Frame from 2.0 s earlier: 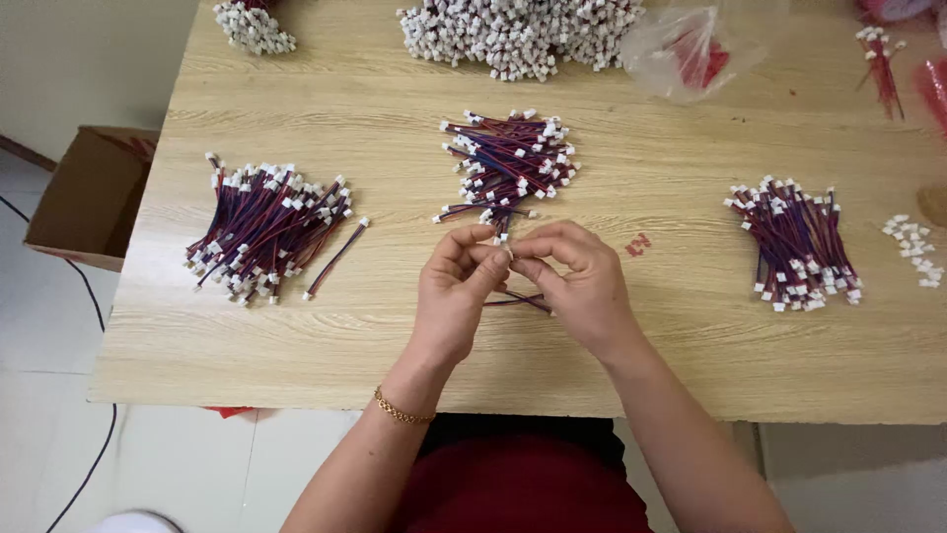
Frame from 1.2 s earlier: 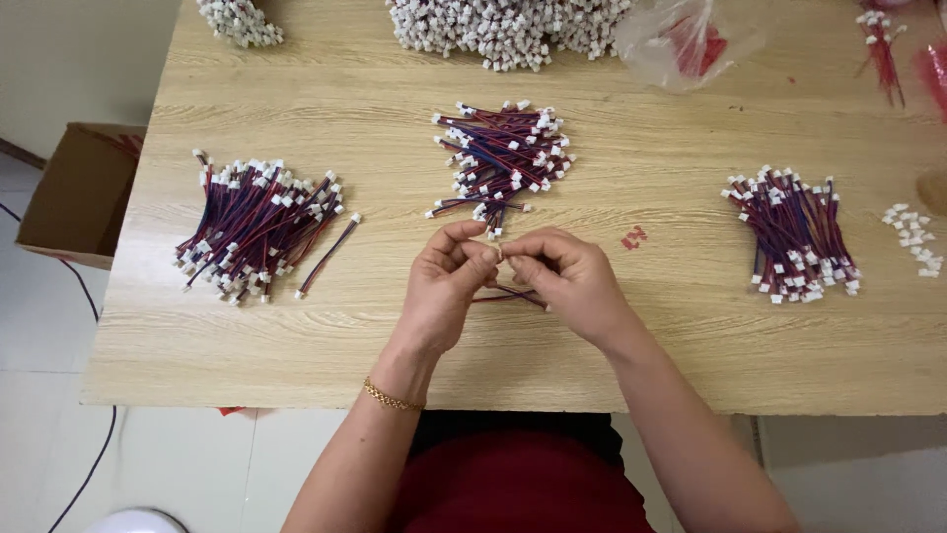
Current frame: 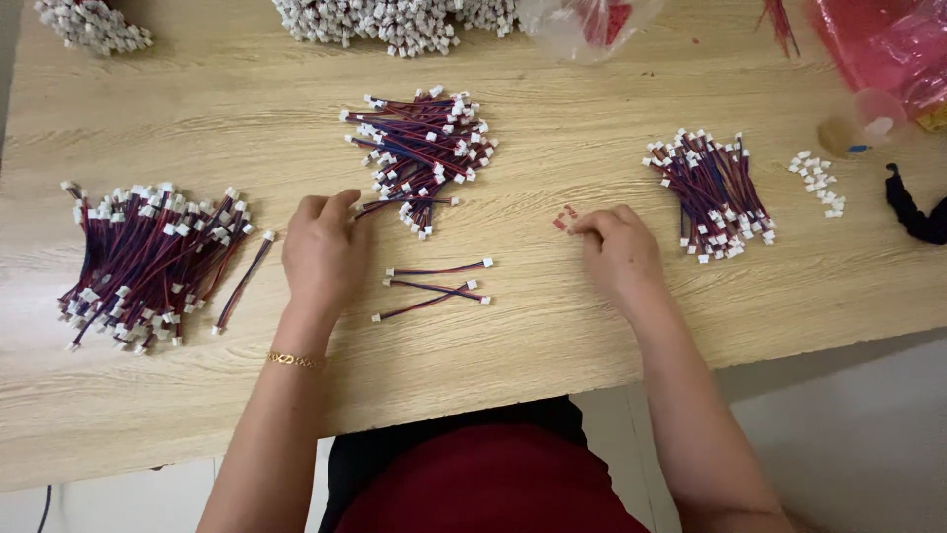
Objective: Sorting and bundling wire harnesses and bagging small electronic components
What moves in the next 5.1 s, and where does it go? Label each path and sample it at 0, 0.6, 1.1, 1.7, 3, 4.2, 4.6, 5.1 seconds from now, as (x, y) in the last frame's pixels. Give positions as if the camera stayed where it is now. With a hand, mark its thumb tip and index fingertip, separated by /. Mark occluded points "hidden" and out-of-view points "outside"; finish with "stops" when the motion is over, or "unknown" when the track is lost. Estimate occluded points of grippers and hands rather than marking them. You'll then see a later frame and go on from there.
red and blue wire with white connectors: (404, 200) (388, 203) (431, 224) (442, 254) (452, 269) (455, 265) (452, 268) (459, 276)
left hand: (364, 222)/(353, 197) (363, 214)/(360, 205) (375, 236)/(382, 228) (402, 253)/(404, 241) (418, 268)/(409, 246) (418, 258)/(410, 237) (424, 265)/(415, 241) (422, 280)/(417, 253)
right hand: (586, 237)/(578, 231) (567, 233)/(574, 230) (479, 262)/(470, 244) (418, 266)/(414, 254) (427, 277)/(424, 268) (429, 267)/(426, 254) (424, 267)/(418, 256) (434, 283)/(422, 274)

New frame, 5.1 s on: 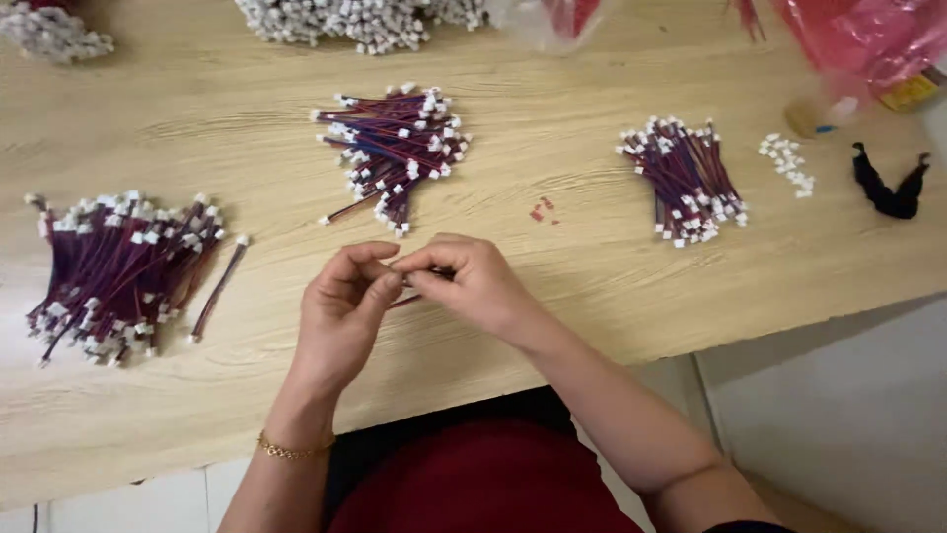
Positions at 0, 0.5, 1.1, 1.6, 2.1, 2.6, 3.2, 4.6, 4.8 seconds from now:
red and blue wire with white connectors: (436, 272) (423, 257) (423, 257) (423, 257) hidden hidden hidden hidden hidden
red and blue wire with white connectors: (364, 203) (364, 203) (331, 200) (404, 234) (417, 259) (423, 263) (421, 270) hidden hidden
red and blue wire with white connectors: hidden hidden hidden hidden hidden hidden hidden (339, 183) (345, 203)
left hand: (399, 278)/(393, 251) (335, 238)/(319, 216) (315, 215)/(309, 212) (379, 244)/(382, 230) (387, 258)/(375, 234) (393, 266)/(384, 241) (392, 278)/(380, 241) (284, 199)/(285, 186) (302, 239)/(294, 227)
right hand: (410, 280)/(397, 272) (559, 231)/(564, 216) (567, 215)/(573, 216) (421, 254)/(413, 237) (393, 256)/(384, 250) (392, 266)/(395, 258) (403, 280)/(395, 270) (567, 234)/(558, 228) (573, 234)/(569, 223)

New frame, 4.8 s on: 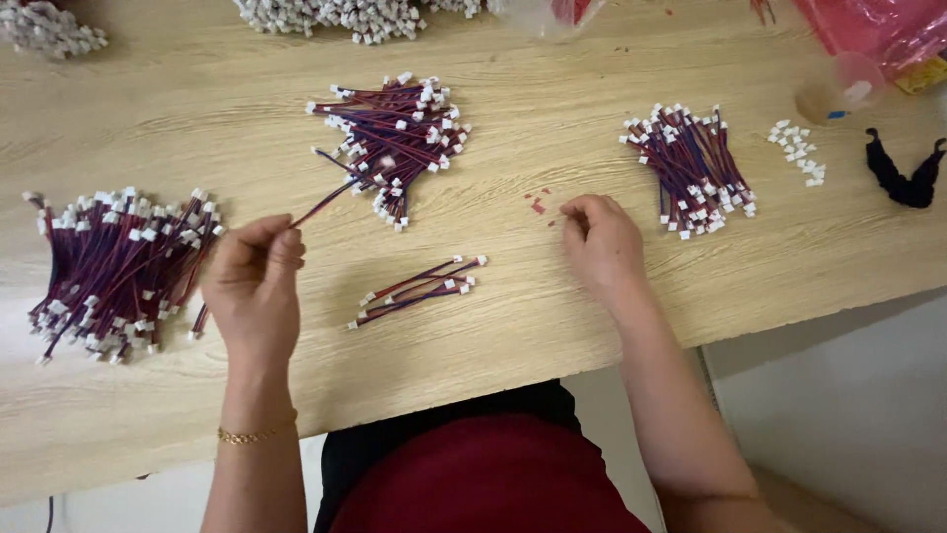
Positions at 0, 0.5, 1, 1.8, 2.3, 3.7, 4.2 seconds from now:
red and blue wire with white connectors: (334, 194) (386, 244) (391, 248) (404, 258) (408, 272) (419, 270) hidden
left hand: (291, 231)/(283, 219) (331, 262)/(327, 246) (360, 260)/(364, 246) (371, 264)/(360, 246) (383, 277)/(379, 257) (353, 271)/(352, 257) (313, 160)/(315, 133)
right hand: (570, 225)/(565, 213) (550, 225)/(564, 226) (414, 253)/(404, 242) (381, 267)/(376, 258) (380, 283)/(378, 276) (482, 222)/(477, 218) (525, 187)/(532, 186)

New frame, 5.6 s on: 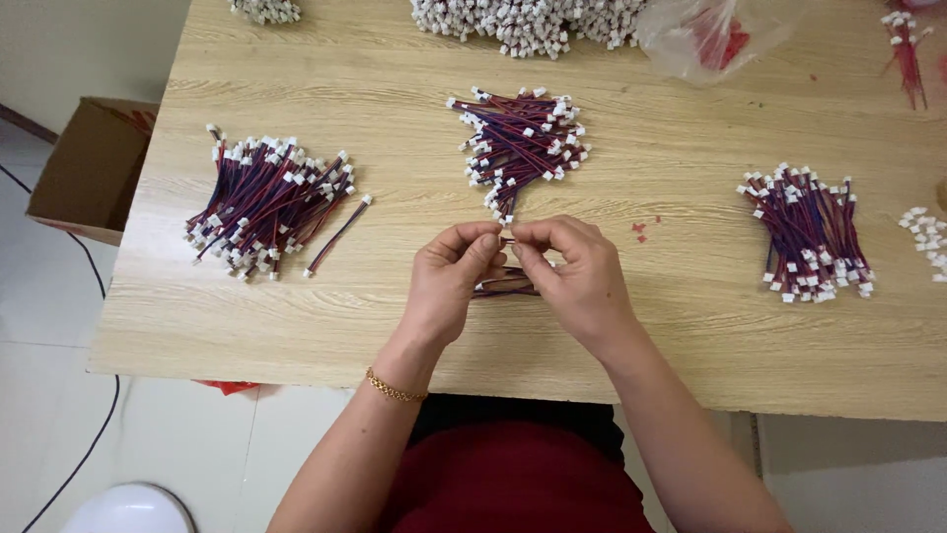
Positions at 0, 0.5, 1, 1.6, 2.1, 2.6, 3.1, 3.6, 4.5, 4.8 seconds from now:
red and blue wire with white connectors: (521, 244) (528, 251) (530, 261) (530, 263) (531, 272) (508, 260) (508, 260) (508, 260) hidden hidden
red and blue wire with white connectors: hidden hidden hidden hidden hidden hidden (500, 115) (512, 134) (545, 241) (544, 244)
left hand: (490, 238)/(495, 230) (495, 243)/(491, 225) (504, 254)/(505, 240) (503, 260)/(503, 240) (504, 269)/(507, 253) (453, 206)/(448, 197) (482, 135)/(489, 124) (481, 135)/(477, 124) (512, 227)/(510, 207) (517, 234)/(520, 210)
right hand: (514, 246)/(512, 236) (510, 248)/(505, 240) (507, 263)/(507, 249) (510, 269)/(510, 253) (515, 275)/(510, 265) (654, 217)/(673, 217) (681, 216)/(688, 218) (621, 214)/(626, 193) (524, 240)/(524, 226) (521, 240)/(520, 232)

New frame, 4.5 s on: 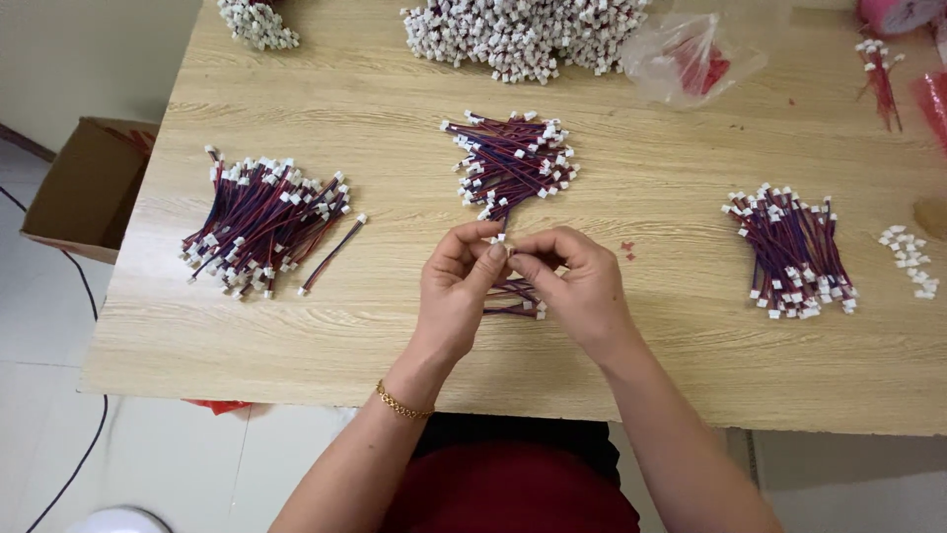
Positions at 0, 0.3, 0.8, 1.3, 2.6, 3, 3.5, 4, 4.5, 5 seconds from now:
red and blue wire with white connectors: (533, 259) (532, 262) (515, 268) (505, 281) hidden hidden hidden hidden hidden hidden
red and blue wire with white connectors: hidden hidden hidden hidden (471, 157) (505, 243) (524, 263) (524, 267) (521, 267) (515, 269)
left hand: (500, 246)/(498, 227) (505, 253)/(507, 230) (489, 259)/(496, 238) (436, 244)/(433, 236) (446, 164)/(448, 153) (470, 228)/(464, 218) (490, 251)/(488, 237) (492, 254)/(491, 239) (488, 253)/(491, 242) (478, 260)/(481, 245)
right hand: (512, 259)/(511, 246) (509, 258)/(508, 251) (493, 271)/(490, 258) (647, 258)/(648, 244) (631, 246)/(629, 234) (508, 272)/(510, 256) (493, 261)/(497, 250) (497, 267)/(498, 258) (497, 263)/(496, 252) (493, 266)/(487, 253)

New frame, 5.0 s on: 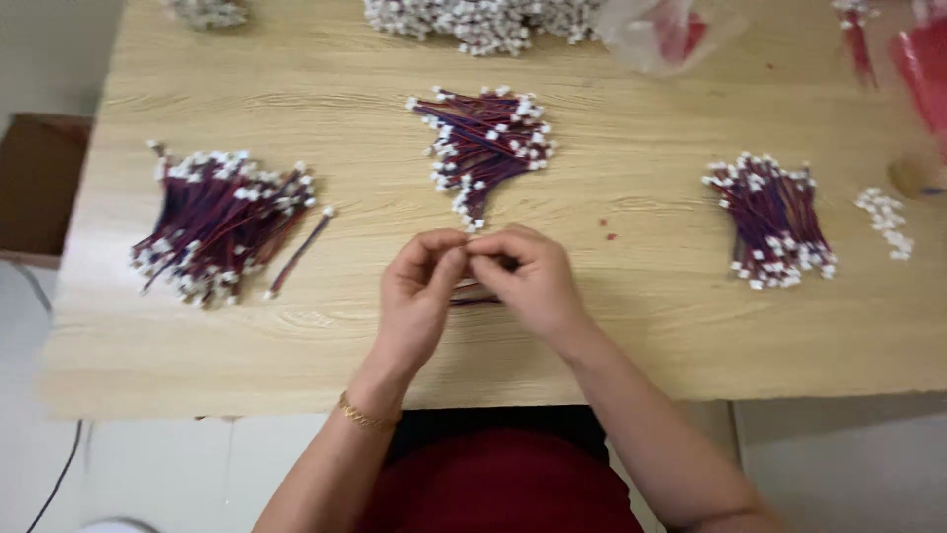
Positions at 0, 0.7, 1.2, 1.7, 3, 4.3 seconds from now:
red and blue wire with white connectors: (496, 258) (477, 271) (477, 271) (477, 271) (477, 271) hidden
red and blue wire with white connectors: hidden hidden hidden (456, 126) (453, 144) (468, 267)
left hand: (456, 253)/(458, 236) (402, 175)/(401, 157) (430, 129)/(432, 109) (444, 125)/(441, 126) (438, 145)/(438, 151) (433, 253)/(446, 264)
right hand: (473, 259)/(465, 245) (606, 225)/(610, 214) (614, 209)/(613, 210) (580, 225)/(580, 216) (543, 243)/(543, 226) (434, 272)/(425, 254)

